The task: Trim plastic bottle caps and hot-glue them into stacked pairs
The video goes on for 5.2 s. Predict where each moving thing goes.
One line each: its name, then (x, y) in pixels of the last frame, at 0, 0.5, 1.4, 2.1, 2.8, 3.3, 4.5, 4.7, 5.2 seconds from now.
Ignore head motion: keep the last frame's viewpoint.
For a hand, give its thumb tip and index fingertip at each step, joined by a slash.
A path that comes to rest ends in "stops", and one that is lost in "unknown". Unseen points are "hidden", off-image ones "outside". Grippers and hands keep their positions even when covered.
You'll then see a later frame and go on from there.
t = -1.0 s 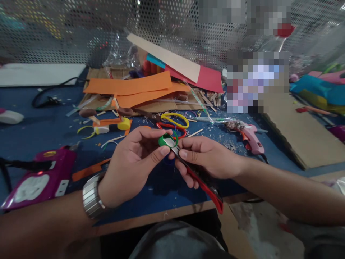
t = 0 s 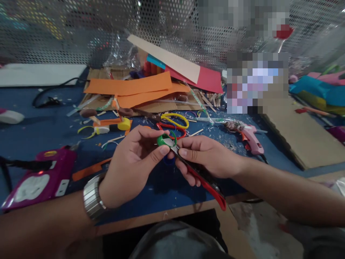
red and black utility knife: (198, 173) (200, 177) (201, 169) (202, 170) (202, 168) (202, 167) (202, 168) (202, 168) (203, 172)
left hand: (172, 145)/(163, 137) (177, 148)/(161, 139) (169, 141)/(169, 132) (172, 145)/(166, 134) (170, 142)/(168, 133) (166, 137)/(167, 129) (170, 142)/(167, 132) (168, 137)/(164, 129) (175, 147)/(166, 137)

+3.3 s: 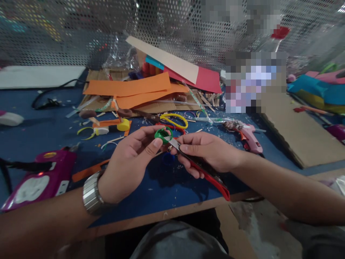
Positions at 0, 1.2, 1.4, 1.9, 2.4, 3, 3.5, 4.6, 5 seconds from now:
green plastic bottle cap: (163, 137) (166, 139) (164, 136) (167, 142) (163, 137) (167, 142) (167, 140) (161, 136) (167, 143)
left hand: (165, 137)/(166, 129) (170, 142)/(167, 132) (167, 137)/(163, 129) (174, 146)/(165, 137) (166, 139)/(164, 129) (173, 148)/(162, 135) (174, 145)/(169, 135) (167, 137)/(163, 129) (173, 145)/(168, 136)

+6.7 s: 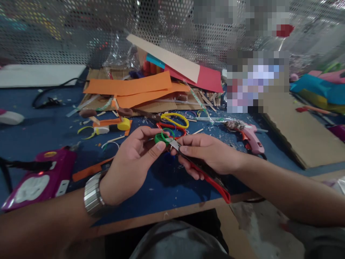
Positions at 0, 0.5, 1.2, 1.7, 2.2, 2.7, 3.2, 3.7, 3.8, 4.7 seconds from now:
green plastic bottle cap: (162, 140) (165, 142) (162, 142) (159, 144) (159, 142) (149, 139) (147, 142) (176, 167) (177, 170) (175, 166)
red and black utility knife: (202, 168) (201, 170) (201, 159) (196, 145) (201, 136) (202, 146) (200, 150) (200, 144) (208, 165) (208, 165)
pink hot glue gun: (249, 134) (249, 134) (249, 134) (249, 134) (249, 134) (249, 134) (249, 134) (249, 134) (249, 134) (259, 124)
left hand: (167, 141)/(162, 135) (170, 145)/(164, 136) (165, 142)/(166, 133) (166, 144)/(166, 135) (168, 148)/(165, 134) (154, 137)/(160, 132) (144, 122)/(158, 145) (187, 175)/(182, 167) (189, 179)/(182, 168) (185, 170)/(181, 166)
right hand: (173, 151)/(175, 155) (173, 153)/(177, 156) (179, 139)/(179, 140) (188, 124)/(184, 111) (193, 122)/(196, 95) (185, 133)/(185, 102) (186, 139)/(175, 116) (188, 133)/(176, 112) (192, 129)/(184, 113) (247, 132)/(256, 134)

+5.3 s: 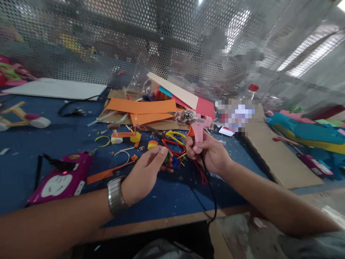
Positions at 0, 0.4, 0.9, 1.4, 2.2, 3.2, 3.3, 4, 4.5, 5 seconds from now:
green plastic bottle cap: (166, 158) (177, 167) (166, 149) (169, 149) (173, 150) stops
pink hot glue gun: (198, 126) (202, 134) (202, 136) (207, 146) (205, 148) stops
left hand: (172, 144)/(171, 161) (183, 166)/(180, 176) (168, 144)/(169, 147) (174, 153)/(167, 144) (178, 155)/(171, 146) stops
right hand: (196, 149)/(195, 139) (198, 158)/(195, 146) (198, 155)/(196, 148) (207, 153)/(202, 157) (202, 159)/(195, 153) (199, 163)/(190, 155) (199, 163)/(189, 154) (200, 163)/(190, 156) (198, 163)/(193, 159) (198, 164)/(193, 161)

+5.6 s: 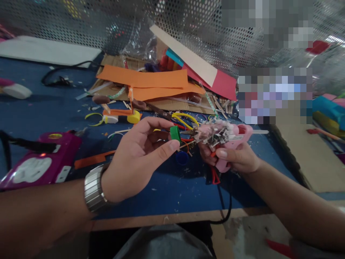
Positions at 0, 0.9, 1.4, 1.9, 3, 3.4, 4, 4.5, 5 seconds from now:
left hand: (183, 141)/(172, 129) (183, 142)/(173, 130) (185, 147)/(178, 132) (185, 147)/(178, 132) (182, 144)/(175, 131) (183, 142)/(175, 129) (183, 141)/(173, 127) (180, 140)/(172, 126) (179, 139)/(173, 125)
right hand: (217, 155)/(201, 140) (222, 156)/(214, 149) (215, 156)/(200, 143) unknown

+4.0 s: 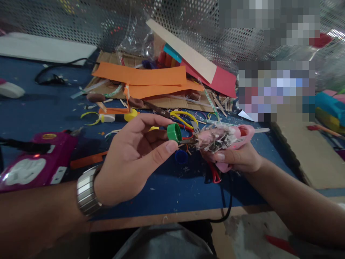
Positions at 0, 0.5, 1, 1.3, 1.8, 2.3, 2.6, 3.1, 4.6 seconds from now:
left hand: (181, 140)/(171, 126) (178, 139)/(170, 124) (176, 138)/(171, 124) (176, 137)/(171, 124) (173, 136)/(170, 124) (173, 136)/(168, 124) (170, 134)/(169, 122) (170, 135)/(169, 122) (172, 136)/(171, 123)
right hand: (212, 159)/(197, 146) (213, 157)/(198, 144) (214, 158)/(198, 144) (214, 159)/(200, 140) (215, 157)/(198, 141) (215, 156)/(199, 143) (215, 157)/(200, 141) (215, 156)/(199, 139) (213, 149)/(199, 135)

